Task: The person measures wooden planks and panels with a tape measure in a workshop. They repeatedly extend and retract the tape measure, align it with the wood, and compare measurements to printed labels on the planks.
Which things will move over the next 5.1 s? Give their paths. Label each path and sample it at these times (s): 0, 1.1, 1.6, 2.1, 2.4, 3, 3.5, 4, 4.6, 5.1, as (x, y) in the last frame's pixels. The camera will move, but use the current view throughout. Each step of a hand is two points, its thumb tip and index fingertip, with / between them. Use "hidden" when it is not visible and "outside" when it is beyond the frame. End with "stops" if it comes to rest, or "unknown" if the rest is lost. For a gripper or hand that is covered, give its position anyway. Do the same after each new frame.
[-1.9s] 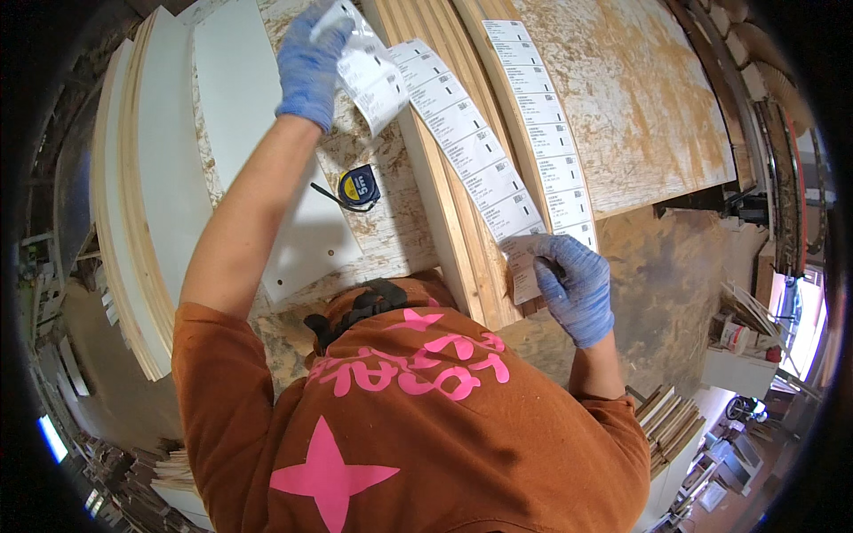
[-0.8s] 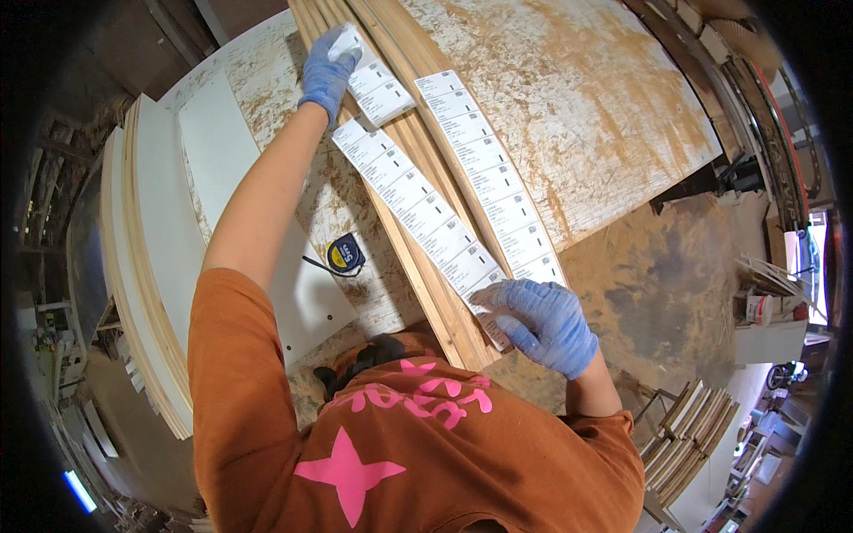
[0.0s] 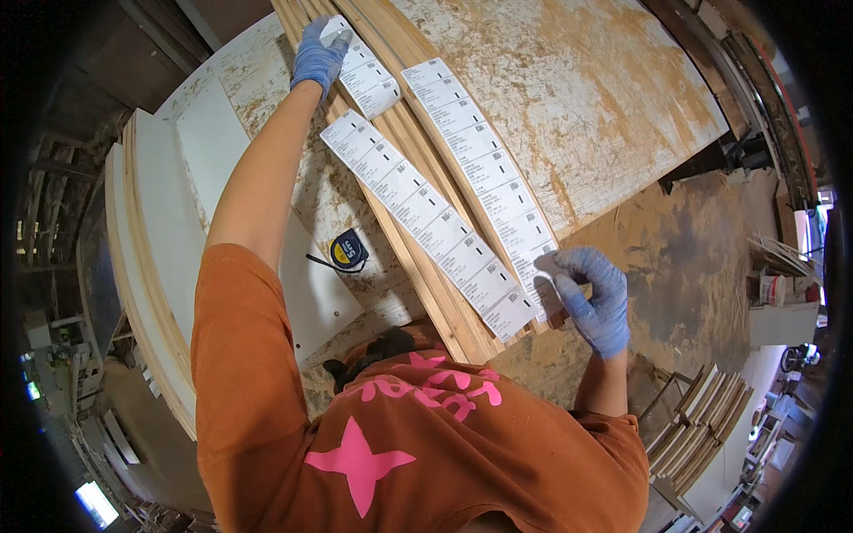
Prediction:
black and yellow tape measure: (348, 249) (348, 249) (348, 249) (348, 249) (348, 249) (348, 249) (348, 249) (347, 248) (349, 232) (352, 221)
short white label strip: (361, 69) (341, 59) (347, 68) (330, 45) stops
left hand: (349, 34)/(327, 19) (340, 54)/(326, 24) (344, 55)/(307, 41) (354, 119)/(316, 114) (348, 133)/(326, 118) (376, 256)/(345, 230) (353, 433)/(337, 417) (345, 460)/(333, 451) (315, 429)/(302, 415) (309, 414)/(295, 394)
right hand: (561, 277)/(554, 264) (559, 271)/(561, 255) (558, 270)/(560, 255) (567, 264)/(567, 251) (578, 252)/(575, 238) (557, 169)/(550, 132) (331, 354)/(321, 336) (347, 273)/(340, 239) (351, 248)/(351, 217) (345, 234)/(351, 199)

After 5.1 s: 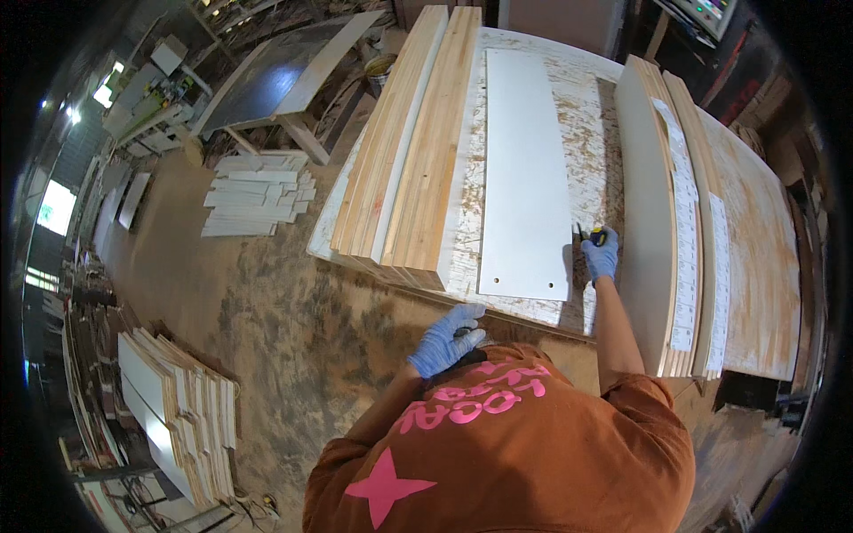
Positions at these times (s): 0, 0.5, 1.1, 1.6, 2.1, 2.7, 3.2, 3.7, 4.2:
black and yellow tape measure: (597, 239) (431, 342) (322, 370) (323, 337) (311, 323) (306, 334) (316, 341) (285, 322) (319, 307)
white drilled wooden panel: (373, 127) (373, 127) (373, 127) (373, 127) (373, 127) (378, 126) (371, 134) (365, 163) (380, 171)
left hand: (480, 335)/(480, 309) (430, 352)/(427, 323) (322, 353)/(341, 348) (295, 270)/(301, 265) (284, 101)/(284, 104) (415, 117)/(417, 109) (398, 112)/(406, 105) (358, 147)/(356, 144) (366, 174)/(366, 173)
right hand: (584, 242)/(605, 226) (447, 371)/(420, 332) (315, 391)/(325, 334) (323, 359)/(338, 319) (358, 333)/(358, 340) (325, 322)/(327, 330) (340, 331)/(338, 334) (298, 300)/(299, 311) (340, 286)/(335, 295)

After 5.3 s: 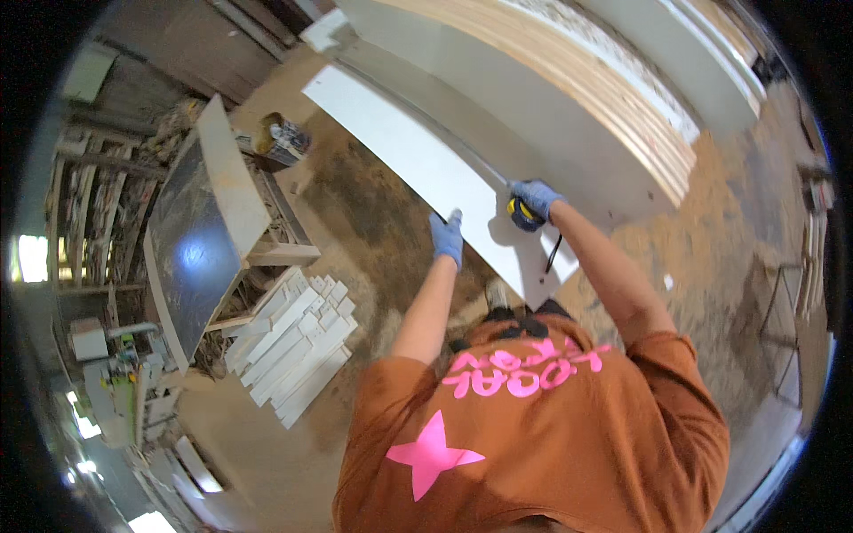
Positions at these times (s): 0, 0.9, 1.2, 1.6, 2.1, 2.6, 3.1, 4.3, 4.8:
black and yellow tape measure: (524, 212) (595, 307) (595, 307) (592, 308) (590, 314) (483, 394) (428, 444) (403, 407) (401, 408)
white drilled wooden panel: (446, 167) (460, 180) (461, 179) (462, 178) (464, 173) (459, 163) (462, 166) (474, 178) (476, 181)
left hand: (459, 210)/(442, 205) (448, 210)/(425, 205) (447, 210)/(421, 208) (445, 211)/(426, 204) (445, 211)/(438, 207) (434, 197)/(435, 201) (439, 196)/(440, 201) stops
right hand: (511, 183)/(515, 204) (590, 273)/(592, 288) (590, 273)/(591, 287) (588, 274)/(589, 287) (582, 280)/(585, 288) (481, 361)/(477, 369) (443, 423)/(433, 430) (426, 392)/(411, 396) (427, 391)/(412, 396)

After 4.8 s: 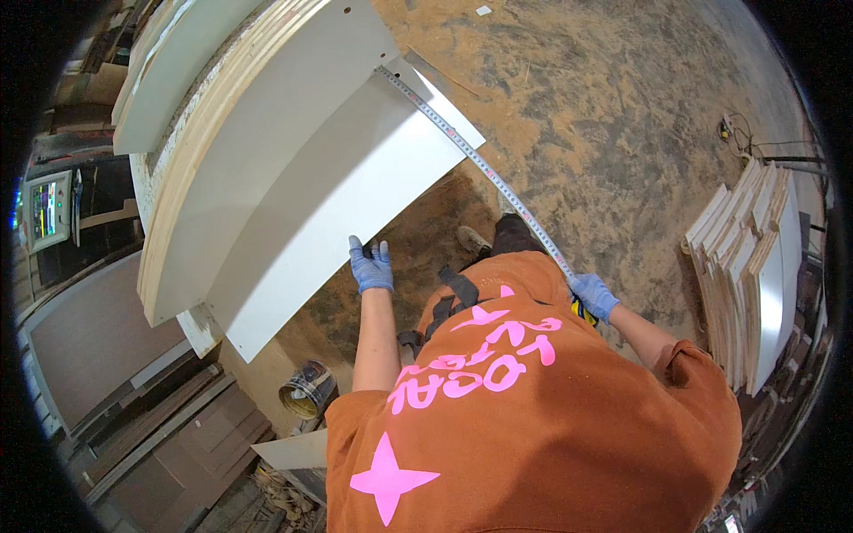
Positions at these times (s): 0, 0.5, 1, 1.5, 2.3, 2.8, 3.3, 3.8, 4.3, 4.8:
black and yellow tape measure: (584, 310) (585, 307) (597, 287) hidden hidden outside outside outside stops
white drilled wooden panel: hidden hidden hidden (235, 75) (235, 75) (235, 75) (235, 75) (234, 82) (256, 71) (237, 76)
white drilled wooden panel: (333, 195) (333, 196) (281, 164) stops
left hand: (350, 235)/(361, 237) (349, 237)/(359, 237) (410, 221)/(418, 221) (512, 110)/(511, 110) (413, 7)/(397, 16) (373, 12)/(355, 29) (361, 21)/(346, 39) (354, 22)/(347, 42) (387, 8)/(384, 29) (322, 2)/(293, 17)
right hand: (569, 278)/(573, 296) (569, 277)/(573, 295) (590, 260)/(589, 277) (614, 190)/(618, 198) (558, 26)/(561, 34) outside outside (313, 10)/(297, 18) outside outside

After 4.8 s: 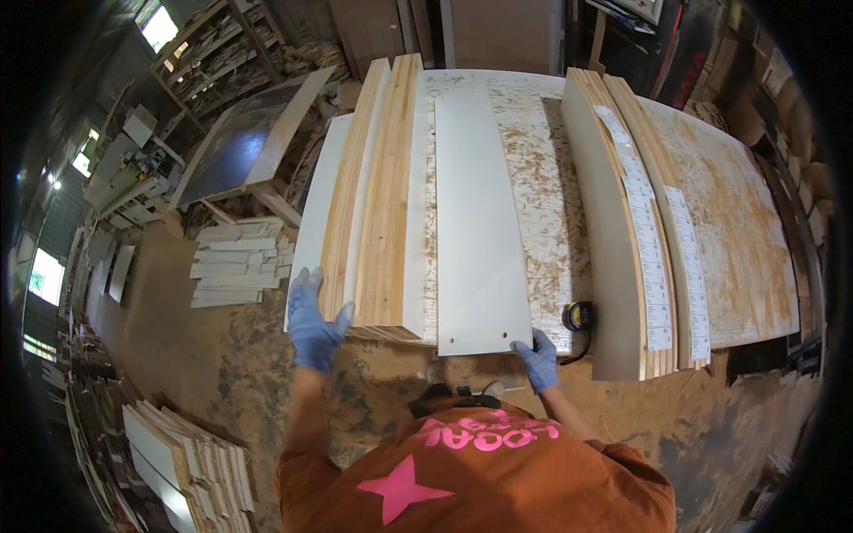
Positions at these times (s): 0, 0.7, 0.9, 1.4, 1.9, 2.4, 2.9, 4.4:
white drilled wooden panel: (477, 220) (427, 209) (423, 198) (424, 190) (424, 194) (422, 201) stops
left hand: (352, 304)/(320, 272) (361, 300)/(336, 260) (361, 300)/(338, 261) (359, 302)/(340, 264) (339, 297)/(320, 256) (374, 304)/(360, 252) (499, 296)/(487, 275) (495, 298)/(484, 281)
right hand: (515, 343)/(520, 331) (414, 335)/(433, 304) (411, 336)/(426, 290) (410, 336)/(423, 288) (405, 342)/(431, 293) (452, 351)/(467, 315) (582, 405)/(582, 399) (664, 355)/(674, 346)

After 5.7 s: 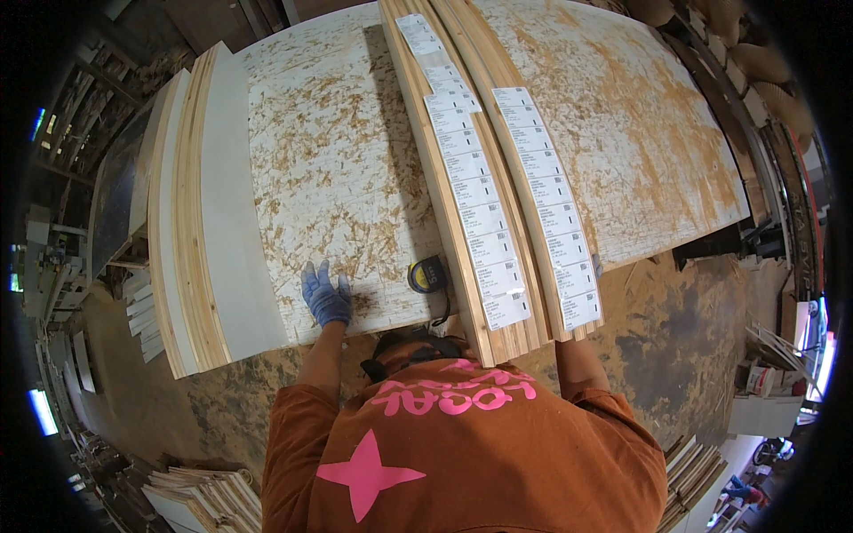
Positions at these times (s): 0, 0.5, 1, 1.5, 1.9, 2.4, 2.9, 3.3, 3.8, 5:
long white label strip: (477, 205) (477, 205) (477, 205) (477, 205) (477, 205) (477, 205) (477, 205) (482, 214) (480, 219) (207, 453)
left hand: (341, 276)/(324, 263) (342, 276)/(324, 263) (342, 275)/(324, 262) (343, 275)/(326, 261) (350, 265)/(330, 252) (452, 130)/(408, 100) (442, 123)/(409, 95) (445, 122)/(425, 98) (447, 119)/(429, 101) (227, 402)/(183, 367)
right hand: (568, 285)/(582, 274) (567, 284)/(581, 274) (566, 285)/(581, 275) (565, 279)/(579, 272) (558, 317)/(569, 315) (534, 334)/(539, 329) (529, 342)/(532, 337) (527, 343)/(530, 338) (525, 342)/(528, 337) (418, 325)/(420, 307)

